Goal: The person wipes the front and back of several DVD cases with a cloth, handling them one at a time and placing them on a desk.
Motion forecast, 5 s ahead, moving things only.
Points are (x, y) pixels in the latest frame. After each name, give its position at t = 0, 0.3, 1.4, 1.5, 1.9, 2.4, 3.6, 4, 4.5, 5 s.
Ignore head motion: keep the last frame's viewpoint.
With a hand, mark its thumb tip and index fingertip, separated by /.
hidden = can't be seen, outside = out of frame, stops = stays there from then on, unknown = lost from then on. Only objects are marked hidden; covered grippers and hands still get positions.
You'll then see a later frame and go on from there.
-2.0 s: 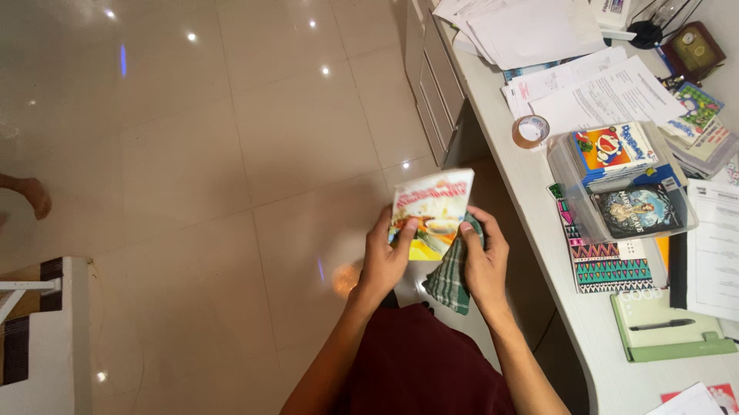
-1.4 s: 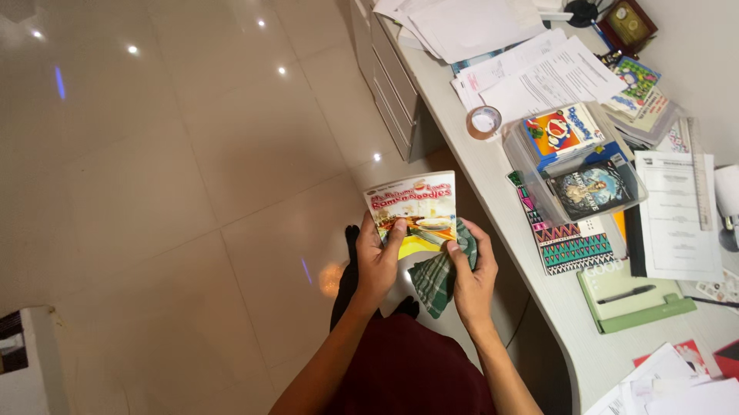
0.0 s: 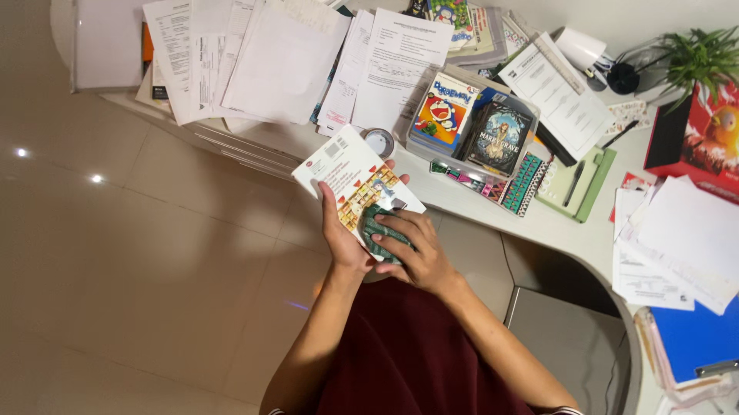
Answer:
white and yellow Ramen Noodles comic: (356, 191) (346, 169) (427, 178) (431, 180) (440, 186) (453, 192) (449, 179) (450, 187) (444, 193) (440, 185)
green plaid cloth: (382, 233) (386, 202) (457, 199) (459, 207) (470, 214) (476, 203) (475, 183) (472, 186) (463, 203) (456, 193)
left hand: (315, 185)/(370, 155) (299, 161)/(364, 137) (408, 190)/(425, 171) (414, 196)/(412, 170) (422, 207)/(415, 176) (444, 205)/(425, 175) (440, 197)/(424, 164) (434, 202)/(442, 172) (422, 221)/(417, 183) (423, 212)/(404, 179)
right hand: (374, 271)/(377, 235) (378, 208)/(381, 187) (439, 185)/(437, 157) (440, 198)/(434, 171) (449, 206)/(448, 194) (456, 188)/(451, 181) (455, 174)/(451, 170) (455, 173)/(449, 172) (443, 197)/(439, 197) (445, 203)/(445, 204)

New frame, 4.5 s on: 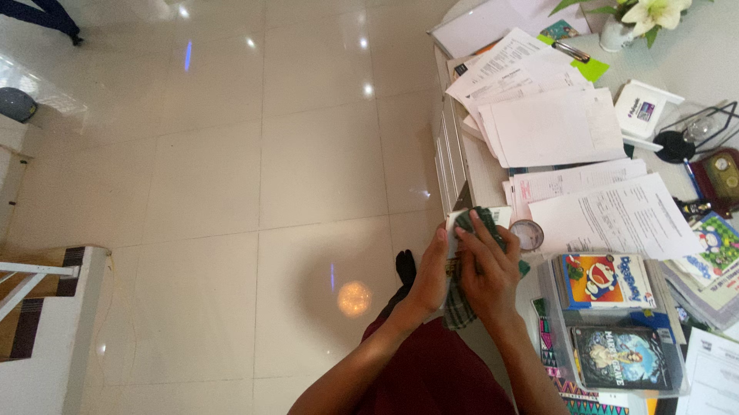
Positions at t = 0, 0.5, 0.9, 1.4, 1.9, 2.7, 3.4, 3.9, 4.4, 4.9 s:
white and yellow Ramen Noodles comic: (471, 247) (477, 239) (496, 247) (536, 243) (563, 214) (588, 303) (624, 375) (640, 374) outside (680, 412)
green plaid cloth: (471, 259) (477, 251) (490, 265) (550, 262) (513, 249) (573, 327) (609, 398) (567, 405) outside (609, 406)
left hand: (436, 234)/(467, 223) (444, 230)/(464, 211) (462, 232)/(489, 227) (530, 231)/(547, 224) (559, 186)/(577, 182) (598, 284)/(621, 291) (644, 354)/(647, 362) (658, 341)/(659, 343) (698, 410)/(699, 406) (686, 401)/(700, 404)
right hand: (466, 241)/(462, 229) (462, 248)/(460, 244) (483, 257)/(480, 247) (548, 251)/(569, 237) (501, 253)/(514, 234) (559, 323)/(587, 310) (662, 407)/(691, 408) (619, 408)/(631, 404) outside (677, 414)/outside

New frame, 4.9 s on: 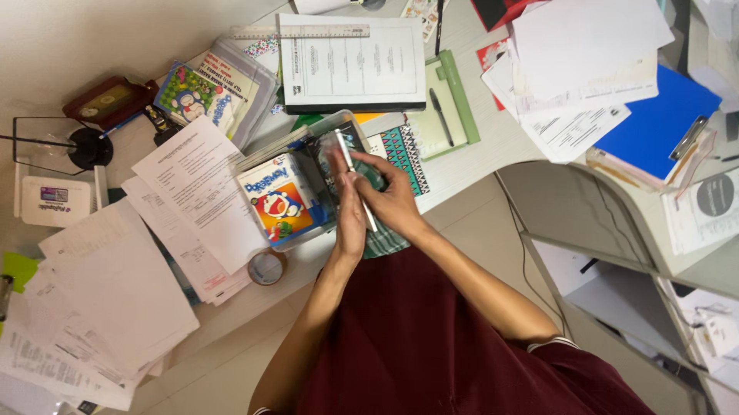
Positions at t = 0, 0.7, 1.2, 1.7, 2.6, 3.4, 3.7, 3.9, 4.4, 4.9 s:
white and yellow Ramen Noodles comic: (353, 180) (360, 183) (340, 166) (345, 164) (343, 156) (341, 156) (342, 166) stops
green plaid cloth: (379, 231) (394, 210) (380, 220) (391, 225) (375, 226) (375, 234) (375, 242) (376, 251) (389, 279) (388, 362)
left hand: (341, 179)/(335, 149) (338, 185)/(334, 166) (323, 168)/(313, 153) (332, 168)/(320, 154) (348, 180)/(319, 158) (348, 192)/(333, 167) (362, 205)/(366, 188) (371, 228)/(369, 202) (383, 304)/(376, 273) (387, 382)/(376, 363)
right hand: (356, 178)/(353, 154) (386, 176)/(389, 148) (376, 181)/(378, 168) (383, 193)/(393, 178) (356, 199)/(365, 172) (359, 206)/(368, 185) (371, 211)/(375, 196) (381, 221)/(384, 208) (406, 254)/(417, 231) (389, 350)/(393, 318)

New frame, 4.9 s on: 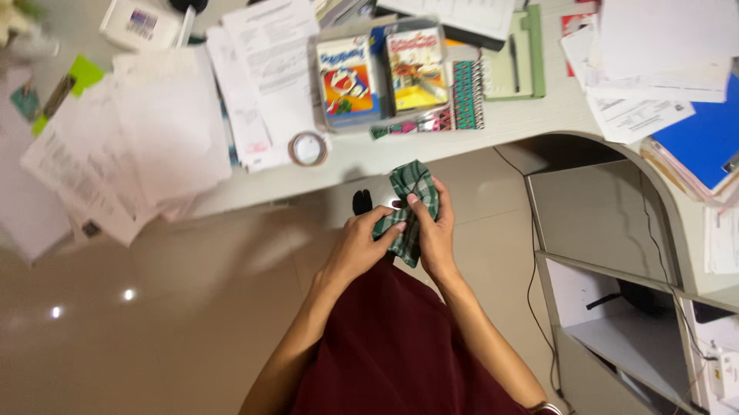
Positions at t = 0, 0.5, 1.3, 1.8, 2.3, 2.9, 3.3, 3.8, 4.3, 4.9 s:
green plaid cloth: (408, 211) (358, 239) (238, 217) (252, 155) (269, 47) (271, 35) (274, 27) (274, 12) (260, 59) (229, 92)
green and white Doraemon comic: hidden hidden hidden hidden hidden outside outside outside (233, 49) (272, 97)
left hand: (402, 226)/(394, 212) (351, 251)/(346, 238) (206, 206)/(211, 201) (180, 123)/(192, 118) (215, 2)/(221, 2) outside outside outside (215, 52)/(223, 49) (228, 101)/(245, 129)
right hand: (413, 195)/(423, 174) (358, 226)/(363, 203) (235, 192)/(245, 198) (246, 116)/(248, 116) outside outside/(289, 7) outside/(294, 1) outside (271, 26)/(272, 23) (222, 114)/(221, 84)

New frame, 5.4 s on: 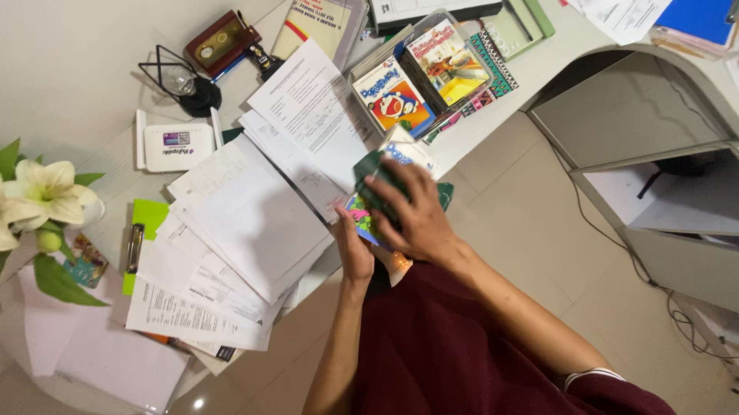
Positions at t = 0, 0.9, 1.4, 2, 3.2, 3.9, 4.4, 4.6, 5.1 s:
green plaid cloth: (387, 190) (672, 237) (722, 278) outside outside outside outside outside outside
green and white Doraemon comic: (387, 188) (616, 239) (673, 282) (738, 280) outside outside outside outside outside
left hand: (337, 212)/(366, 195) (586, 241)/(589, 260) (654, 275)/(650, 293) outside/(706, 275) outside outside outside outside outside
right hand: (377, 214)/(372, 178) (651, 254)/(678, 219) (699, 294)/(727, 265) outside outside outside outside outside outside

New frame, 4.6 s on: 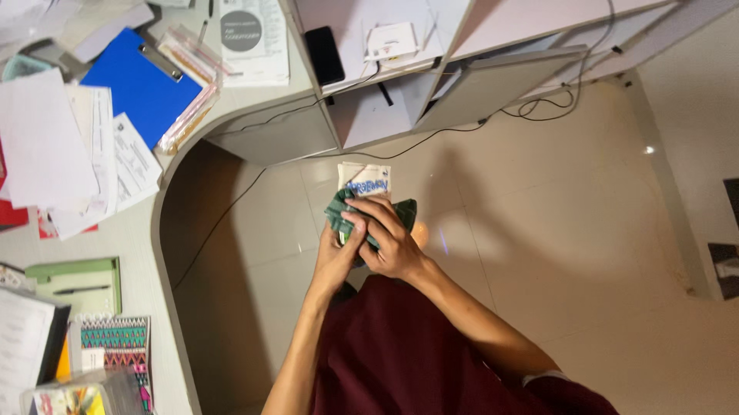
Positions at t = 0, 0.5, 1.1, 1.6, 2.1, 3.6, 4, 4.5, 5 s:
green plaid cloth: (363, 216) (354, 153) (396, 142) (398, 143) (368, 135) (346, 298) (246, 357) outside (196, 370)
green and white Doraemon comic: (365, 202) (350, 183) (326, 116) (305, 119) (312, 128) (343, 280) (274, 380) (196, 408) (198, 397)
left hand: (359, 222)/(356, 205) (339, 179)/(338, 164) (314, 113)/(313, 103) (290, 116)/(289, 109) (298, 127)/(300, 117) (337, 309)/(331, 279) (264, 401)/(259, 358) outside/(197, 411) outside/(185, 393)
right hand: (359, 233)/(345, 211) (354, 163)/(349, 137) (362, 120)/(368, 91) (371, 122)/(385, 98) (356, 122)/(350, 101) (347, 312)/(330, 290) (259, 367)/(234, 346) outside (201, 378)/(172, 357)

